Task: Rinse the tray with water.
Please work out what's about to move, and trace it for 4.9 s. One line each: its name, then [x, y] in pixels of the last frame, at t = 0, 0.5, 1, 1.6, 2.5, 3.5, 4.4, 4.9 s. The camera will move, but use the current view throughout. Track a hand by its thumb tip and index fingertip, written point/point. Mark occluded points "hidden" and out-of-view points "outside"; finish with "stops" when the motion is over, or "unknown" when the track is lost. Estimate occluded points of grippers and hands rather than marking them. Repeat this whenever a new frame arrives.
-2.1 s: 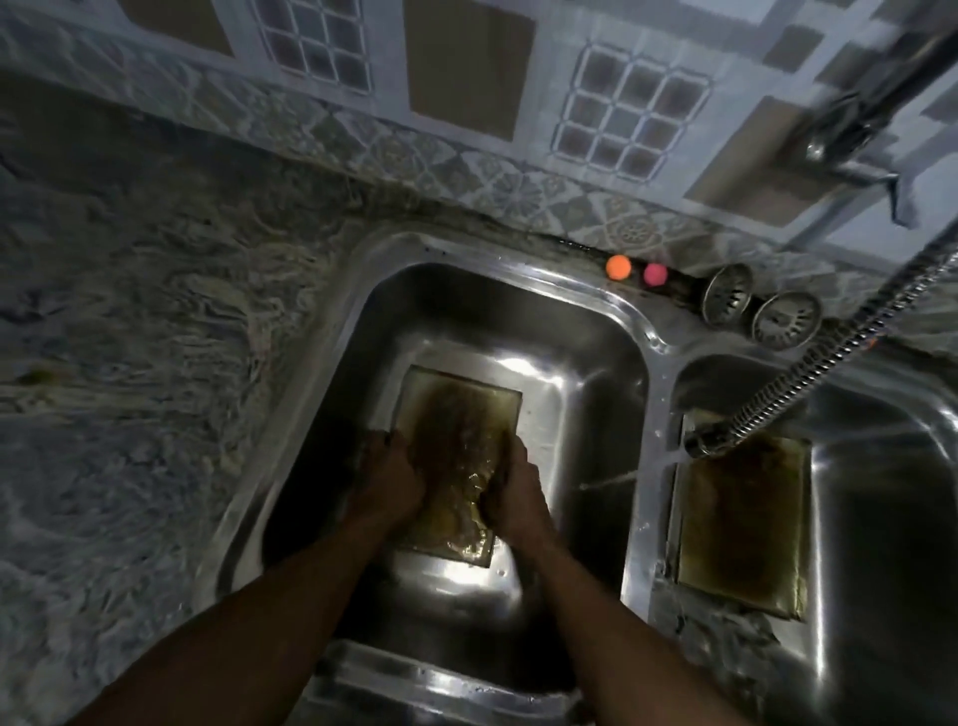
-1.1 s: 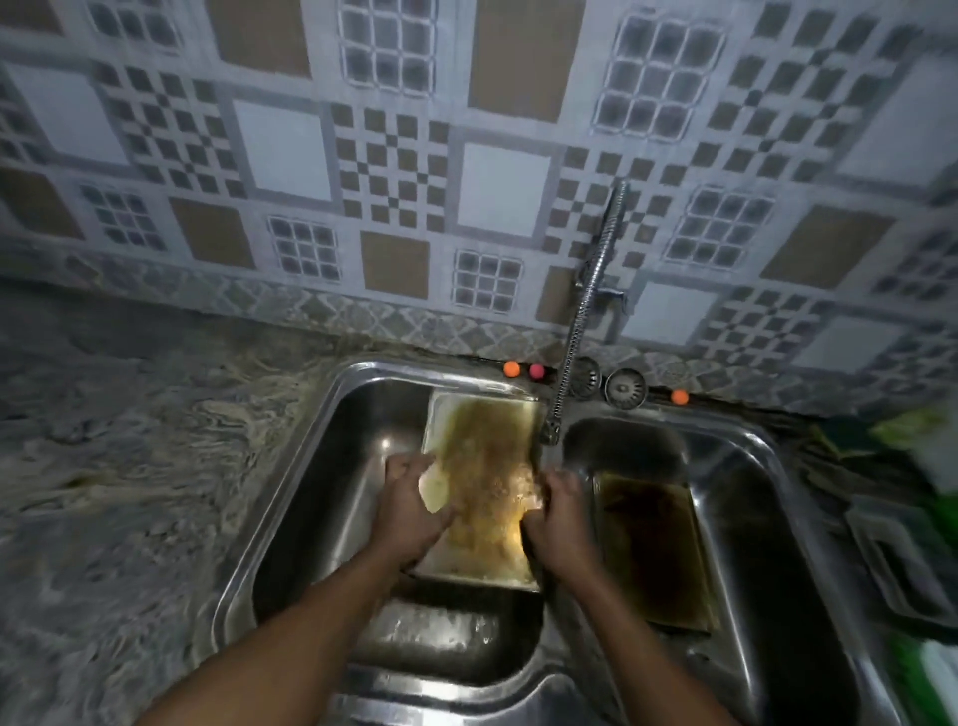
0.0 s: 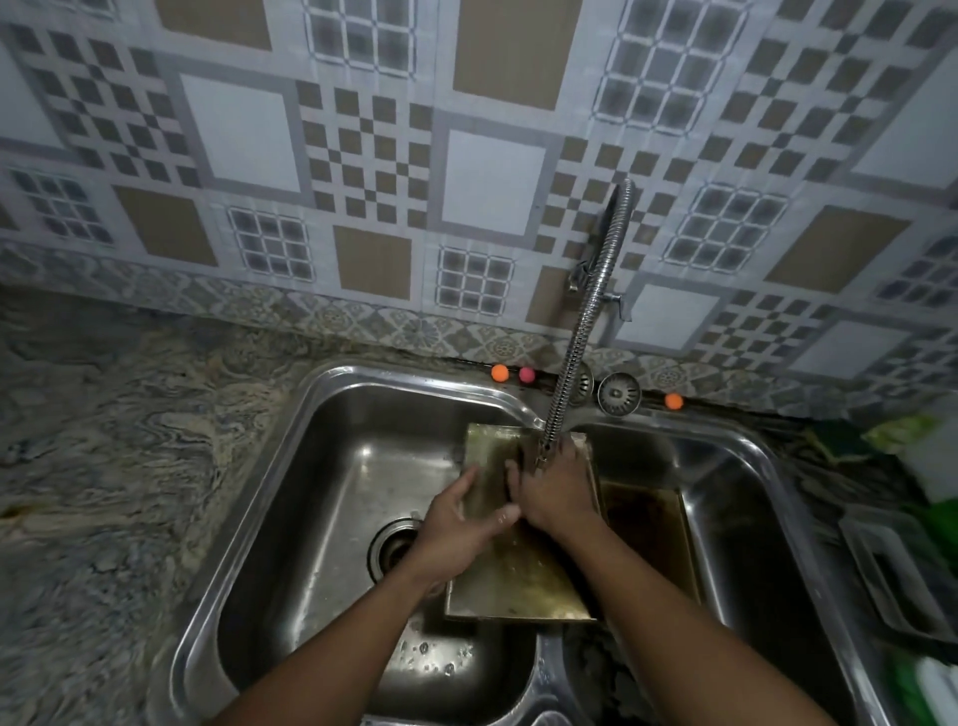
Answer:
stained metal baking tray: [521, 524] [505, 487] [498, 478] [498, 490] [541, 483] [494, 493] [550, 512] [535, 513]
left hand: [516, 509]/[479, 463] [455, 454]/[445, 435] [463, 450]/[437, 428] [469, 465]/[448, 441] [473, 447]/[476, 436] [495, 487]/[458, 431] [494, 494]/[489, 459] [482, 490]/[486, 463]
right hand: [508, 461]/[522, 442] [534, 577]/[511, 572] [540, 526]/[538, 516] [516, 479]/[527, 445] [490, 520]/[467, 477] [529, 480]/[523, 447] [504, 523]/[500, 481] [496, 492]/[491, 458]

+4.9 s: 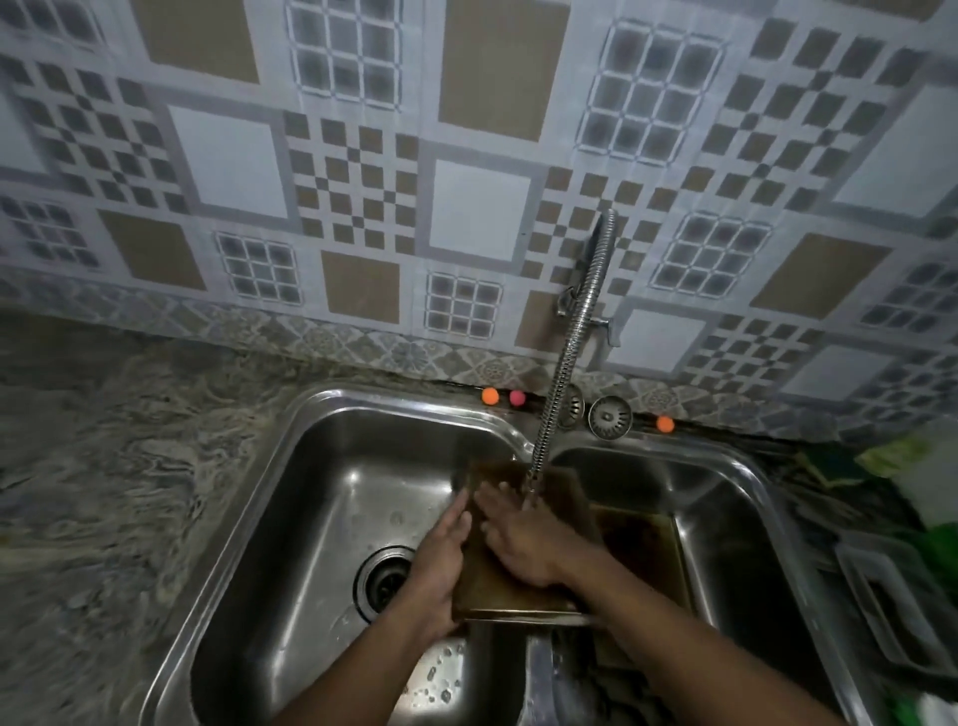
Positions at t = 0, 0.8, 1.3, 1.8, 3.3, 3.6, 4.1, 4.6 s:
stained metal baking tray: [524, 543] [475, 506] [468, 492] [519, 528] [497, 514] [486, 487] [488, 489] [520, 533]
left hand: [470, 520]/[475, 490] [425, 501]/[414, 470] [421, 490]/[415, 464] [467, 500]/[467, 467] [453, 483]/[454, 453] [437, 476]/[433, 447] [441, 470]/[436, 440] [488, 501]/[463, 450]
right hand: [484, 522]/[479, 486] [488, 517]/[503, 477] [508, 536]/[496, 498] [489, 490]/[502, 454] [519, 502]/[551, 469] [471, 544]/[468, 493] [508, 546]/[494, 495] [497, 455]/[502, 418]

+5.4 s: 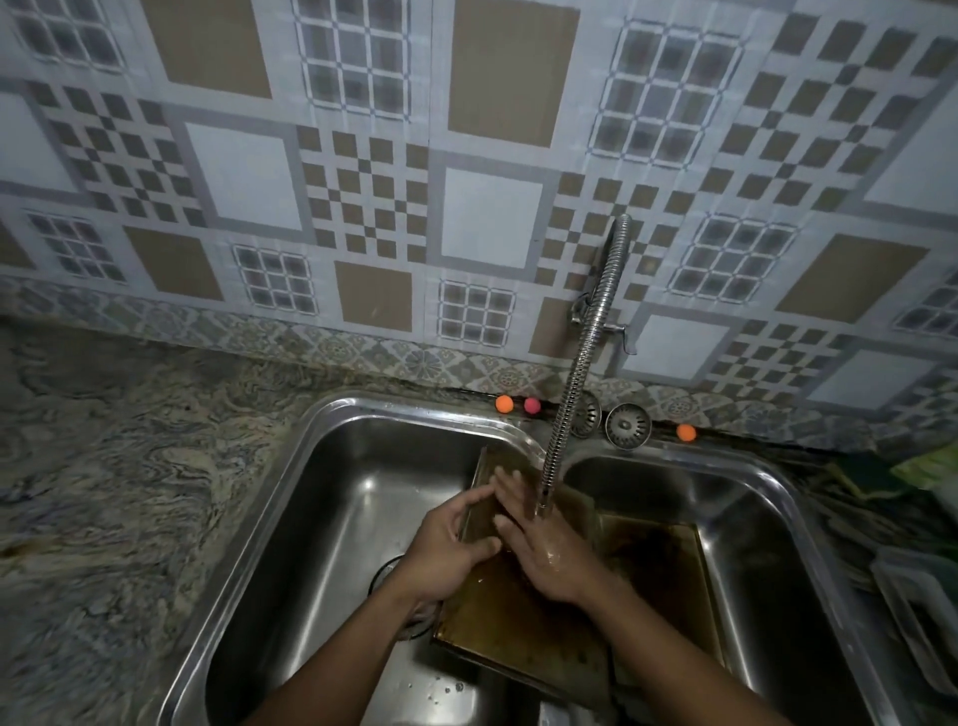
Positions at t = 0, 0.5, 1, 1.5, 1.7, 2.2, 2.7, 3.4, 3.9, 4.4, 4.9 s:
stained metal baking tray: [527, 576] [503, 542] [500, 530] [505, 523] [516, 532] [516, 565] [488, 491] [543, 516] [476, 496] [399, 472] [348, 461]
left hand: [502, 546]/[500, 487] [469, 524]/[461, 472] [496, 522]/[495, 486] [514, 545]/[519, 471] [518, 564]/[527, 483] [509, 611]/[540, 521] [455, 514]/[467, 469] [484, 513]/[482, 476] [450, 521]/[438, 455] [384, 516]/[350, 461] [351, 489]/[297, 443]
right hand: [502, 515]/[497, 474] [531, 486]/[535, 455] [538, 526]/[561, 486] [516, 535]/[496, 512] [508, 533]/[501, 514] [540, 510]/[528, 500] [456, 544]/[452, 502] [499, 568]/[473, 557] [510, 522]/[526, 478] [480, 531]/[469, 467] [457, 519]/[448, 444]

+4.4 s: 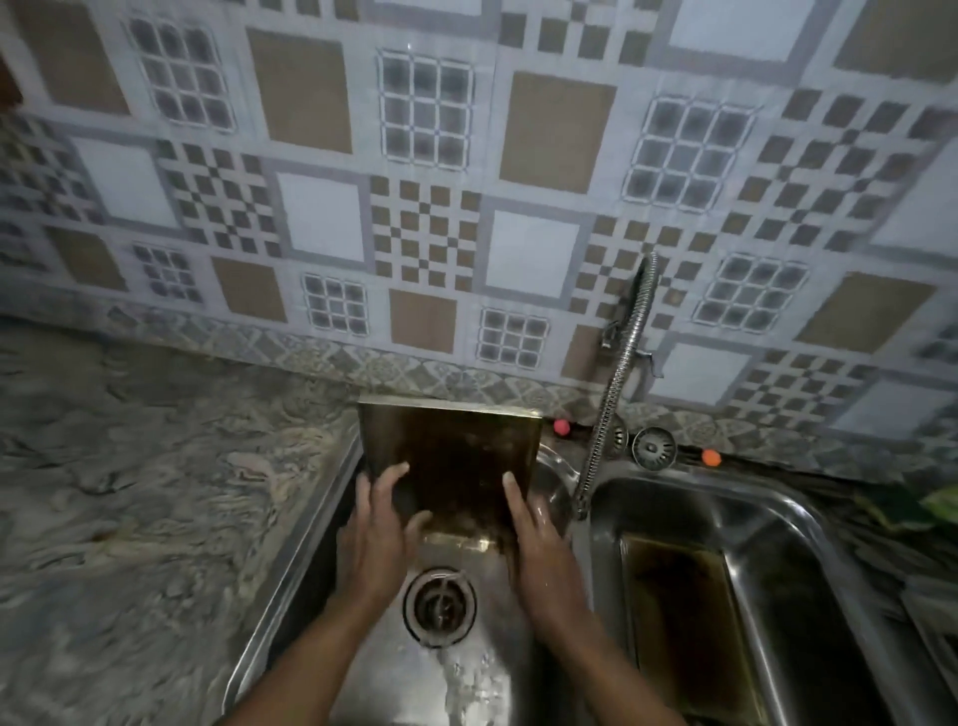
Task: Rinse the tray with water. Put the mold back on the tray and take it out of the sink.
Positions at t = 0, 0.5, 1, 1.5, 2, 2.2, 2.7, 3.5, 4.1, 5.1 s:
stained metal baking tray: [452, 472] [433, 436] [596, 592] [772, 563] [696, 603] [689, 612] [684, 618] stops
chrome faucet handle: [654, 365] [654, 365] [654, 365] [654, 365] [654, 365] [654, 365] [654, 365] [663, 373] [661, 335] [669, 345]
left hand: [431, 516]/[404, 463] [409, 485]/[369, 440] [528, 632]/[508, 578] [705, 627]/[718, 564] [660, 636]/[658, 603] [661, 634]/[670, 632] [653, 655]/[651, 618] [592, 487]/[612, 418] [582, 484]/[603, 426] outside/[648, 715]
right hand: [519, 534]/[513, 470] [503, 515]/[502, 442] [633, 605]/[609, 577] [817, 656]/[850, 601] [764, 665]/[744, 622] [766, 680]/[740, 637] [761, 680]/[734, 637] [668, 394]/[660, 370] [660, 325]/[663, 341] outside/[706, 724]

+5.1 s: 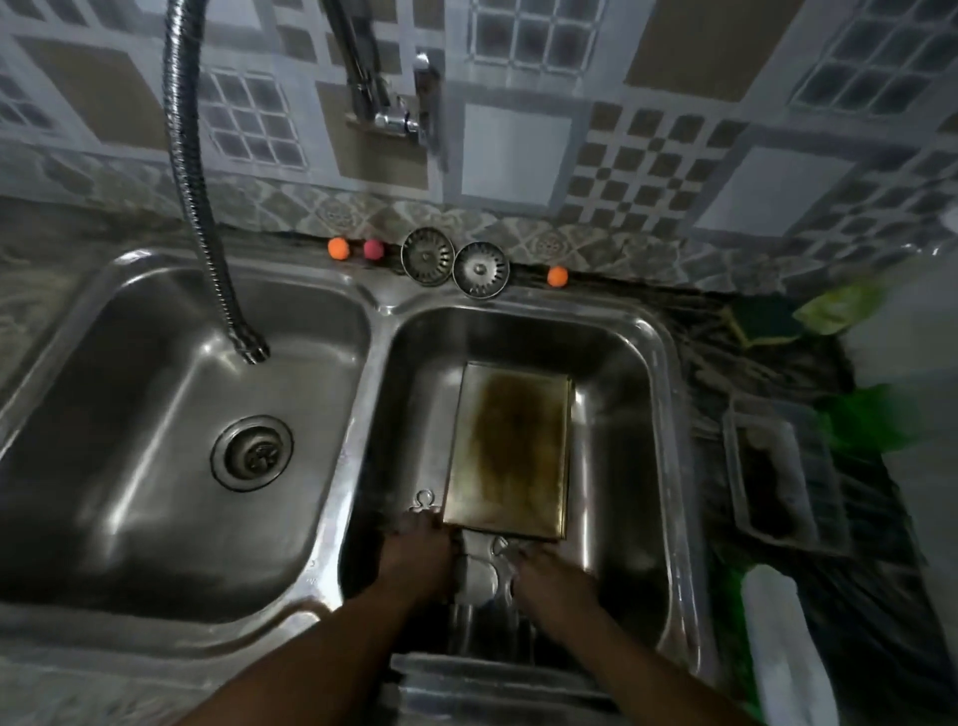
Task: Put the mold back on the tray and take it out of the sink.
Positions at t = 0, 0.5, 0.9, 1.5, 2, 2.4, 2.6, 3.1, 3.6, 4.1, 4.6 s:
stained metal baking tray: [509, 449] [509, 449] [509, 449] [509, 449] [511, 448] [510, 448] [516, 444] [546, 321] [651, 114] outside hidden
stack of stained metal trays: hidden hidden hidden hidden hidden hidden hidden [557, 241] outside hidden hidden
bunch of metal cookie cutters: [449, 546] [441, 553] [452, 541] [501, 461] [501, 459] [498, 467] [497, 463] [500, 363] [510, 218] [525, 95] outside
bunch of metal cookie cutters: [509, 557] [510, 557] [532, 514] [527, 405] [536, 411] [534, 420] [538, 423] [584, 351] [695, 216] [919, 139] outside
left hand: [451, 568]/[448, 537] [448, 566]/[436, 544] [450, 513]/[444, 495] [510, 464]/[504, 447] [514, 496]/[477, 402] [505, 492]/[484, 406] [505, 488]/[486, 400] [498, 389]/[483, 317] [529, 235]/[473, 144] [569, 115]/outside unknown
right hand: [522, 569]/[501, 542] [521, 573]/[504, 545] [520, 536]/[522, 484] [518, 419]/[525, 385] [522, 441]/[570, 397] [505, 456]/[544, 404] [510, 456]/[546, 407] [527, 390]/[606, 339] [602, 264]/[753, 148] [798, 137]/outside unknown

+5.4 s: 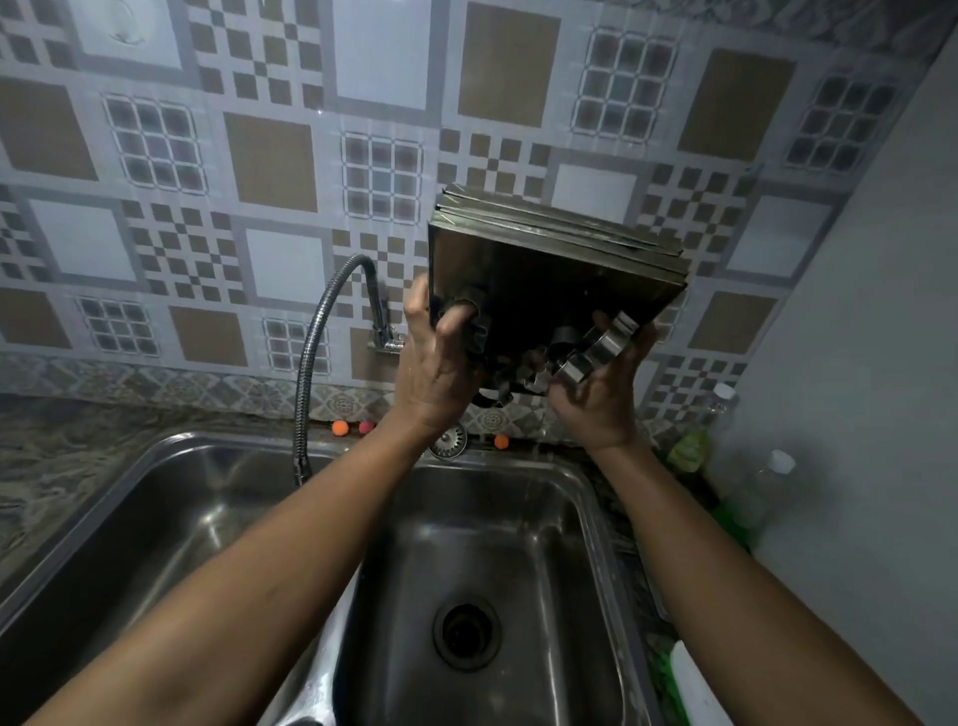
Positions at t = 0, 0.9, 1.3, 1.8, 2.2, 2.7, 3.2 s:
stained metal baking tray: [542, 299] [555, 280] [508, 429] [422, 572] [158, 627] outside outside
stack of stained metal trays: [560, 225] [575, 201] [504, 424] [424, 673] outside outside outside
bunch of metal cookie cutters: [484, 347] [489, 330] [476, 446] [396, 588] [124, 643] outside outside
bunch of metal cookie cutters: [591, 349] [602, 333] [549, 433] [462, 550] [213, 591] outside outside
left hand: [477, 349]/[470, 300] [489, 335]/[478, 280] [489, 480]/[468, 373] [407, 629]/[387, 533] [124, 687]/[141, 555] outside outside
right hand: [560, 343]/[581, 298] [555, 346]/[569, 316] [513, 459]/[556, 392] [432, 581]/[463, 524] [158, 643]/[218, 557] outside outside

